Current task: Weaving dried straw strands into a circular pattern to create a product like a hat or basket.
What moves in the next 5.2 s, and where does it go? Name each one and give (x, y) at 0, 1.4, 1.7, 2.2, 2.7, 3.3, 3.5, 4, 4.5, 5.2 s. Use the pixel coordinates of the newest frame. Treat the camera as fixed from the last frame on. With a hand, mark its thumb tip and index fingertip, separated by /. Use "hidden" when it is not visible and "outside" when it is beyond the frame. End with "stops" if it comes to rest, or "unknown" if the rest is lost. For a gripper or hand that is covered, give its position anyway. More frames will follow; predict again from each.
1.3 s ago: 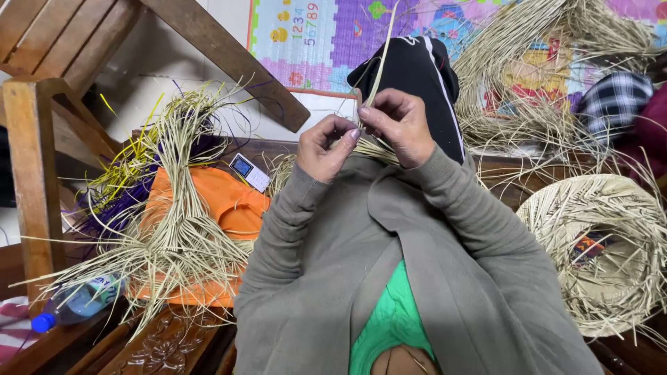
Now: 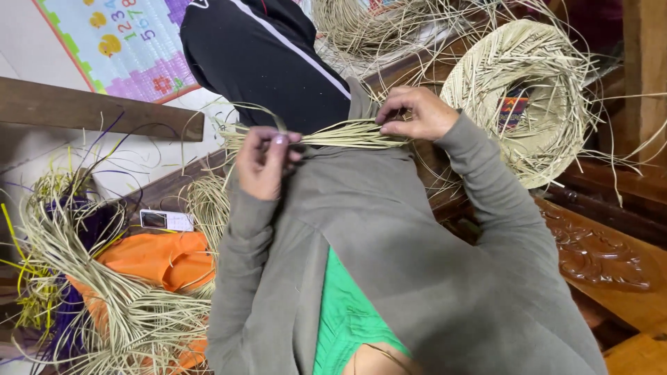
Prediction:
small bunch of interlaced straw strands: (283, 135) (297, 139) (280, 151) (271, 173) (176, 194) (267, 178) (263, 176) (191, 168) (172, 176) (179, 181)
left hand: (280, 136)/(281, 137) (294, 142)/(296, 142) (278, 155)/(281, 155) (267, 179)/(273, 179) (164, 216)/(174, 210) (262, 196)/(262, 192) (264, 186)/(266, 184) (182, 172)/(187, 170) (164, 178)/(167, 176) (170, 187)/(171, 188)
right hand: (382, 130)/(381, 122) outside (352, 115)/(353, 109) (292, 164)/(268, 158) (310, 120)/(310, 120) (289, 164)/(294, 168) (280, 190)/(285, 192) (298, 191)/(303, 191) (332, 184)/(336, 182) (344, 151)/(348, 141)

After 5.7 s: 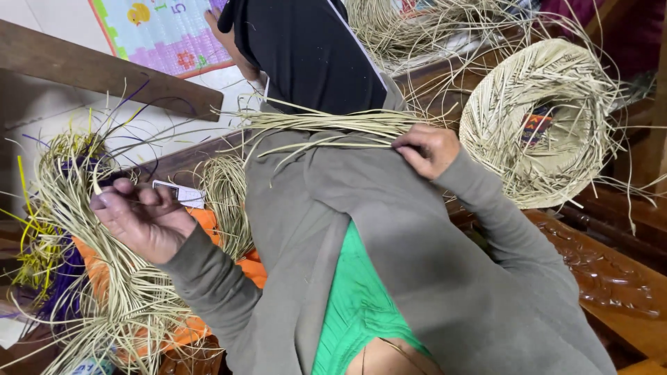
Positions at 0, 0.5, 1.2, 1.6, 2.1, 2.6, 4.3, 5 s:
small bunch of interlaced straw strands: (328, 142) (346, 144) (350, 141) (345, 140) (345, 140) (345, 137) (303, 128) (298, 132)
left hand: (105, 200)/(100, 195) (344, 151)/(343, 149) (353, 141)/(348, 143) (348, 141)/(343, 142) (348, 141)/(343, 142) (347, 141)/(343, 141) (305, 129)/(302, 130) (293, 138)/(296, 136)
right hand: (405, 151)/(397, 147) (399, 155)/(395, 152) (442, 115)/(439, 113) (450, 120)/(447, 119) (435, 128)/(431, 124) (474, 120)/(474, 114) (517, 18)/(519, 19) (321, 140)/(324, 135)

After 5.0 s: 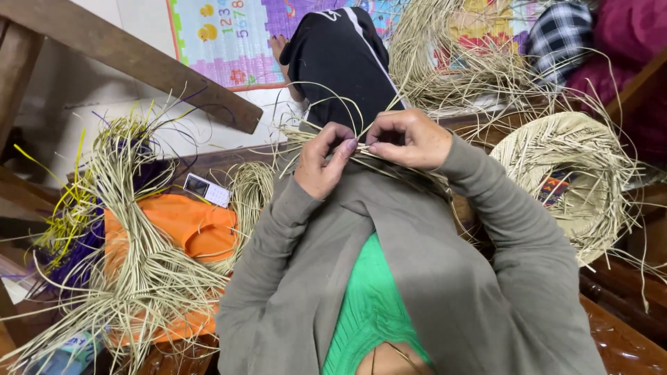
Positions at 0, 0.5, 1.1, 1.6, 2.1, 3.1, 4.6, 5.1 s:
small bunch of interlaced straw strands: (356, 140) (354, 139) (335, 138) (302, 135) (180, 128) (277, 132) (225, 142) (217, 136)
left hand: (352, 144)/(353, 143) (349, 138)/(352, 137) (328, 139)/(329, 136) (274, 131)/(276, 125) (175, 144)/(179, 146) (275, 132)/(276, 136) (230, 135)/(233, 137) (219, 135)/(219, 139)
right hand: (375, 151)/(377, 148) (360, 151)/(369, 147) (358, 136)/(356, 133) (347, 145)/(344, 141) (394, 111)/(391, 111) (361, 189)/(358, 187) (439, 201)/(438, 204) (430, 182)/(432, 187)

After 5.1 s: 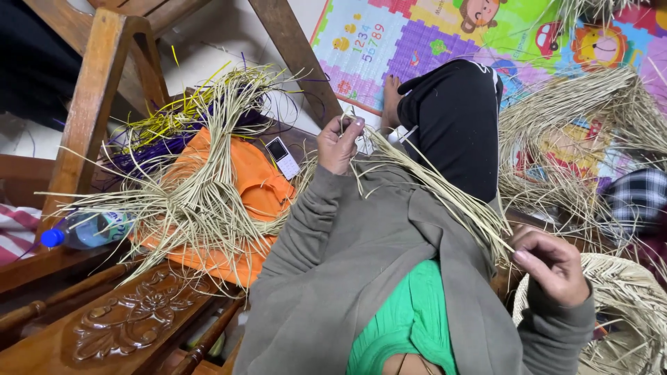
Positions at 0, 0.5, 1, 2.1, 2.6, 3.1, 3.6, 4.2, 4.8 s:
small bunch of interlaced straw strands: (361, 123) (366, 125) (363, 130) (413, 149) (411, 159) (417, 162) (421, 158) (419, 164) (424, 171)
left hand: (357, 123)/(353, 126) (363, 125)/(361, 127) (359, 134)/(367, 133) (407, 154)/(408, 147) (406, 163)/(404, 159) (412, 164)/(410, 166) (416, 162)/(415, 164) (413, 163)/(411, 163) (418, 173)/(417, 170)
right hand: (515, 256)/(515, 261) (582, 266)/(578, 268) unknown

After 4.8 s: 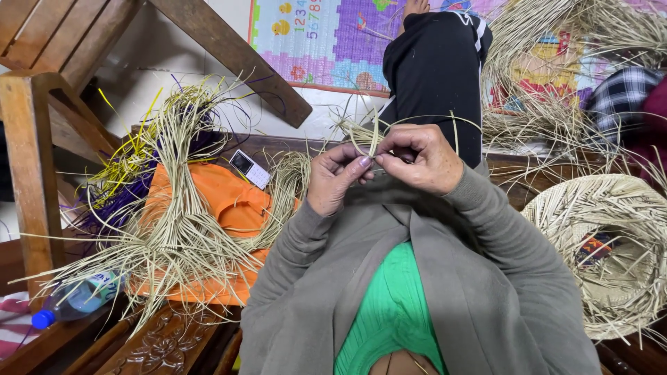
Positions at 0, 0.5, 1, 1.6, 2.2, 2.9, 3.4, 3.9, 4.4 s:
small bunch of interlaced straw strands: (371, 156) (375, 151) (376, 150) (378, 150) (363, 146) (365, 141) (364, 147) (372, 141) (341, 127)
left hand: (367, 158)/(368, 155) (370, 157)/(369, 152) (370, 155)/(369, 150) (374, 154)/(372, 155) (351, 137)/(353, 135) (356, 136)/(357, 131) (358, 138)/(358, 136) (358, 137)/(358, 133) (335, 135)/(332, 128)
right hand: (381, 158)/(381, 161) (378, 148)/(381, 147) (378, 148)/(383, 148) (411, 121)/(413, 125) (366, 200)/(368, 199) (374, 185)/(369, 177) (431, 134)/(422, 136) (507, 97)/(481, 107) (612, 79)/(579, 96)

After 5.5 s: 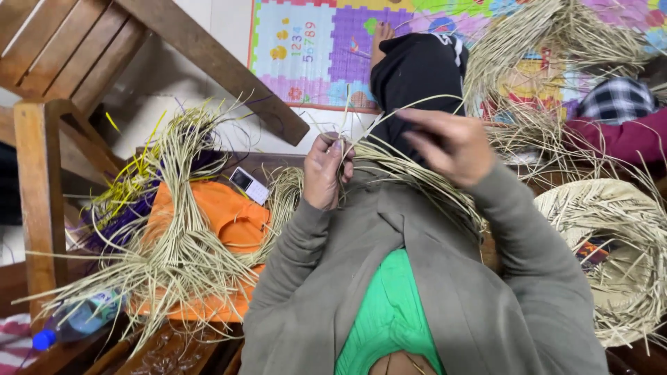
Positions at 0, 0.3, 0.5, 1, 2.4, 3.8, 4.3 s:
small bunch of interlaced straw strands: (343, 144) (344, 150) (321, 146) (394, 166) (352, 158) (367, 163) (353, 159)
left hand: (336, 141)/(337, 138) (335, 149)/(336, 145) (315, 148)/(317, 147) (389, 167)/(392, 165) (353, 153)/(354, 151) (365, 166)/(368, 165) (351, 161)/(355, 157)
right hand: (412, 138)/(402, 120) (405, 115)/(403, 113) (449, 115)/(449, 118) (397, 177)/(399, 184) (456, 242)/(452, 242) (393, 139)/(393, 136) (398, 172)/(396, 168)

